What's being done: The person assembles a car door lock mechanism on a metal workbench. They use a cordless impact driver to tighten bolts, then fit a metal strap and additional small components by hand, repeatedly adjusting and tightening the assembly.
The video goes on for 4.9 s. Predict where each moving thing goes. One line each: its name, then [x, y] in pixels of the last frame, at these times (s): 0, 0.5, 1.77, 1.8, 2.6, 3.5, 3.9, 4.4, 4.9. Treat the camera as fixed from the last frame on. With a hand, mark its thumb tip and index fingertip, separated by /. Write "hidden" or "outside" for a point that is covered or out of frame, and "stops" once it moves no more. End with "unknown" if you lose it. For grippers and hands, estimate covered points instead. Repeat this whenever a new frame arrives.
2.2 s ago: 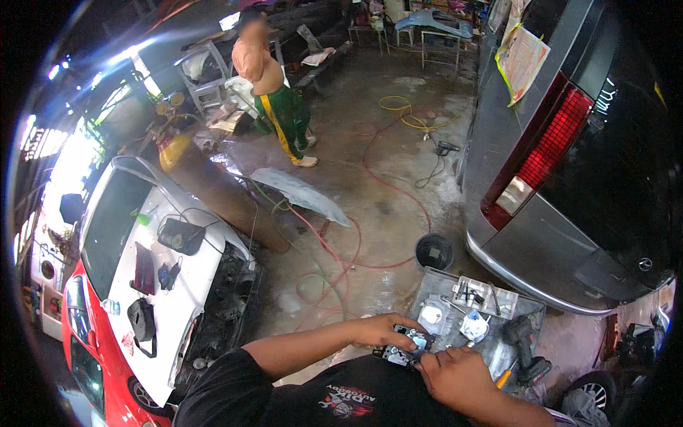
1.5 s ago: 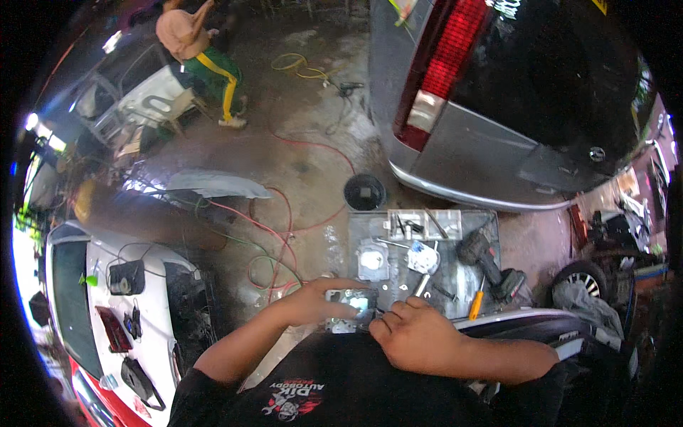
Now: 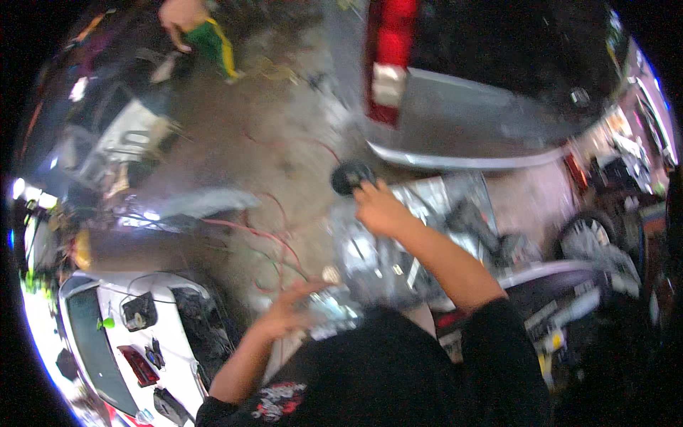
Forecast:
car door lock mechanism: [333, 312] [337, 300] [345, 308] [344, 308] [351, 303] [352, 297] [357, 293] [347, 293] [349, 295]
left hand: [322, 322]/[328, 288] [335, 305]/[343, 279] [349, 316]/[355, 282] [349, 316]/[355, 282] [357, 315]/[357, 283] [355, 304]/[359, 277] [354, 295]/[350, 275] [347, 290]/[352, 278] [349, 293]/[353, 279]
right hand: [365, 218]/[365, 214] [370, 222]/[368, 217] [355, 300]/[349, 292] [355, 300]/[349, 292] [360, 300]/[356, 287] [358, 297]/[361, 286] [367, 287]/[359, 274] [391, 310]/[385, 302] [389, 307]/[383, 299]

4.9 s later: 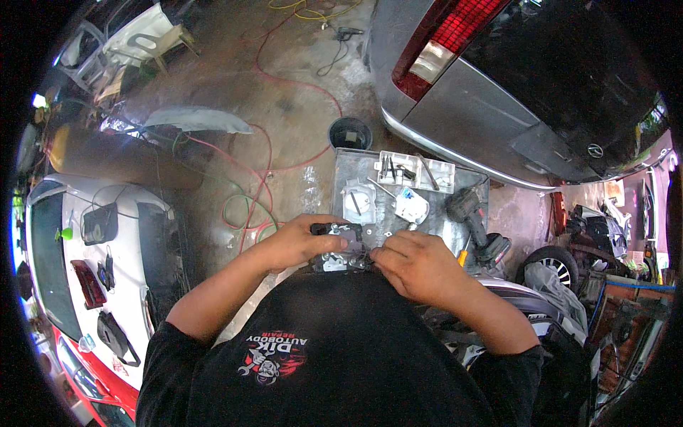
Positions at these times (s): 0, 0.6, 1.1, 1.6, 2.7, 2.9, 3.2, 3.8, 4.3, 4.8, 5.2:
car door lock mechanism: [341, 248] [342, 248] [341, 248] [338, 249] [331, 252] [328, 253] [324, 255] [323, 255] [325, 257] [325, 249] [327, 249]
thin dark hex key: hidden hidden hidden [385, 254] [395, 263] [406, 251] [421, 233] [420, 244] [419, 242] stops
small metal screw: hidden hidden hidden hidden hidden hidden hidden hidden [378, 224] [347, 262] [346, 259]
left hand: [345, 245]/[347, 232] [346, 247]/[345, 231] [347, 246]/[347, 233] [342, 246]/[345, 231] [332, 253]/[339, 232] [325, 256]/[336, 232] [320, 256]/[331, 230] [318, 256]/[326, 231] [320, 255]/[326, 232] [323, 242]/[327, 231] [326, 244]/[330, 230]
right hand: [384, 270]/[380, 260] [386, 268]/[387, 263] [383, 268]/[385, 262] [391, 263]/[390, 253] [386, 272]/[386, 263] [399, 255]/[400, 252] [421, 238]/[423, 232] [414, 247]/[422, 238] [380, 229]/[385, 222] [349, 265]/[360, 262] [350, 263]/[362, 262]

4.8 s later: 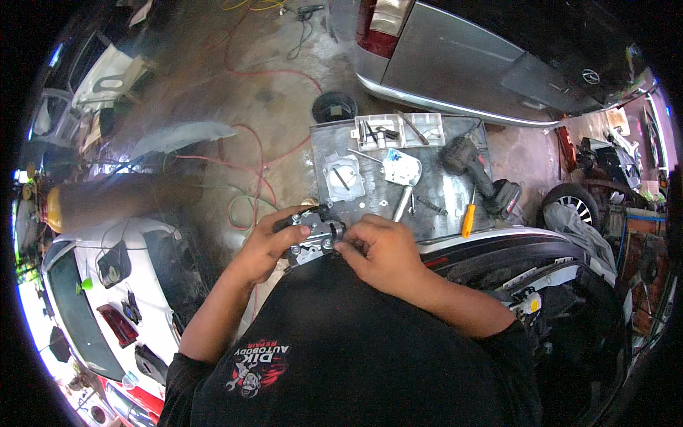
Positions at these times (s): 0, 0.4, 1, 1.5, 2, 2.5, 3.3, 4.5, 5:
car door lock mechanism: [314, 236] [314, 236] [316, 239] [319, 241] [320, 241] [320, 240] [322, 238] [328, 237] [327, 233]
left hand: [307, 230]/[313, 216] [309, 232]/[316, 214] [312, 236]/[317, 218] [315, 237]/[320, 218] [319, 240]/[322, 218] [319, 239]/[322, 216] [321, 237]/[324, 215] [328, 234]/[329, 216] [329, 229]/[331, 213]

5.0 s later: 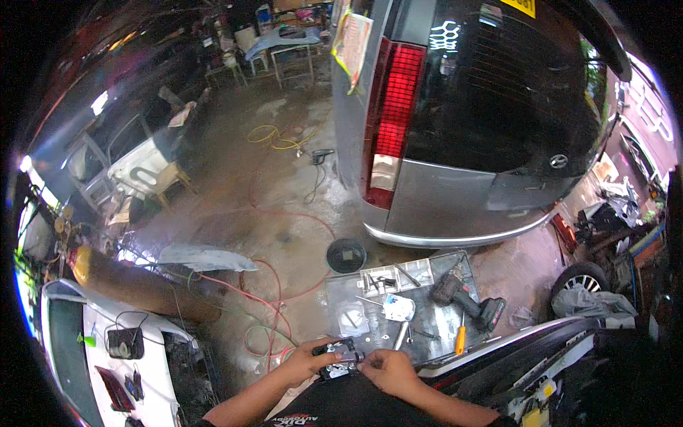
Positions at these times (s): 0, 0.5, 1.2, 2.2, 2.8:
left hand: [340, 356]/[342, 344] [329, 359]/[333, 347] [338, 354]/[340, 344] [342, 325]/[348, 341] [341, 324]/[346, 342]
right hand: [356, 367]/[366, 366] [355, 369]/[362, 367] [364, 369]/[367, 366] [370, 354]/[360, 346] [369, 351]/[362, 345]

